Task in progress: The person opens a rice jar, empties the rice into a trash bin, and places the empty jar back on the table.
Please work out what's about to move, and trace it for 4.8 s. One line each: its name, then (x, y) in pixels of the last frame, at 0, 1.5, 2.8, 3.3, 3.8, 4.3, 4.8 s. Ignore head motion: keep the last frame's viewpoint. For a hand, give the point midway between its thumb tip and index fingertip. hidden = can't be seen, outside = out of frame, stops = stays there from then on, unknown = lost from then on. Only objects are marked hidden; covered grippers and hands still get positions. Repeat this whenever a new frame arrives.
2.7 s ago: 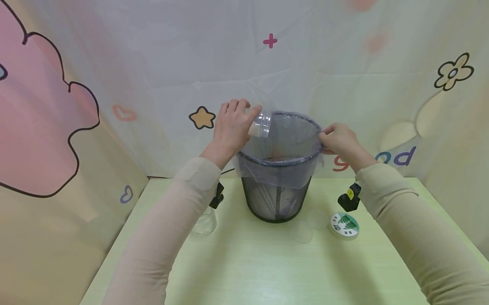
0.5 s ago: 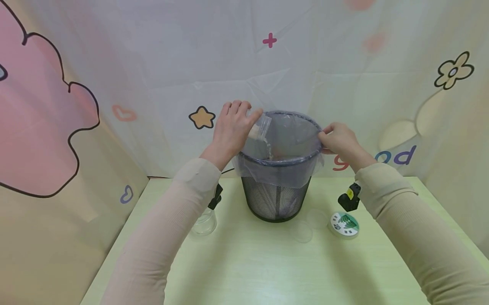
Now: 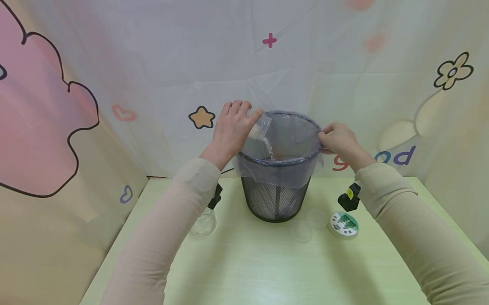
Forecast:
clear plastic rice jar: (254, 124) (255, 124) (257, 127) (258, 126) (260, 129) stops
left hand: (253, 117) (253, 120) (254, 123) (256, 121) (258, 123) (261, 133) (263, 134)

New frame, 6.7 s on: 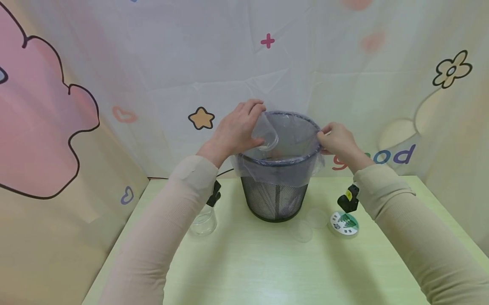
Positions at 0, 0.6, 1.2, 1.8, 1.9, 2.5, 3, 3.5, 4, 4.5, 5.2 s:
left hand: (264, 128) (267, 125) (267, 122) (264, 119) (263, 120) (261, 117) (262, 119) (268, 120) (270, 125) stops

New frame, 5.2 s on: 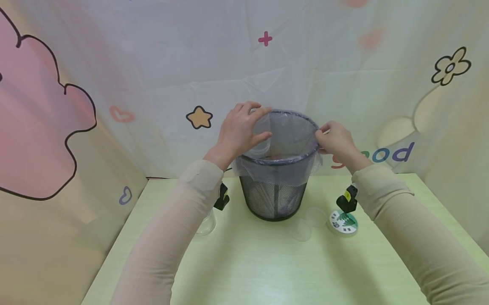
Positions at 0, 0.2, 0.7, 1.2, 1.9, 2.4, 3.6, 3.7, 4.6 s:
clear plastic rice jar: (258, 134) (258, 133) (263, 134) (259, 134) (255, 133) (245, 132) (208, 158) (209, 162) (232, 202)
left hand: (271, 124) (271, 124) (269, 120) (268, 123) (255, 131) (240, 133) (211, 162) (212, 166) (234, 201)

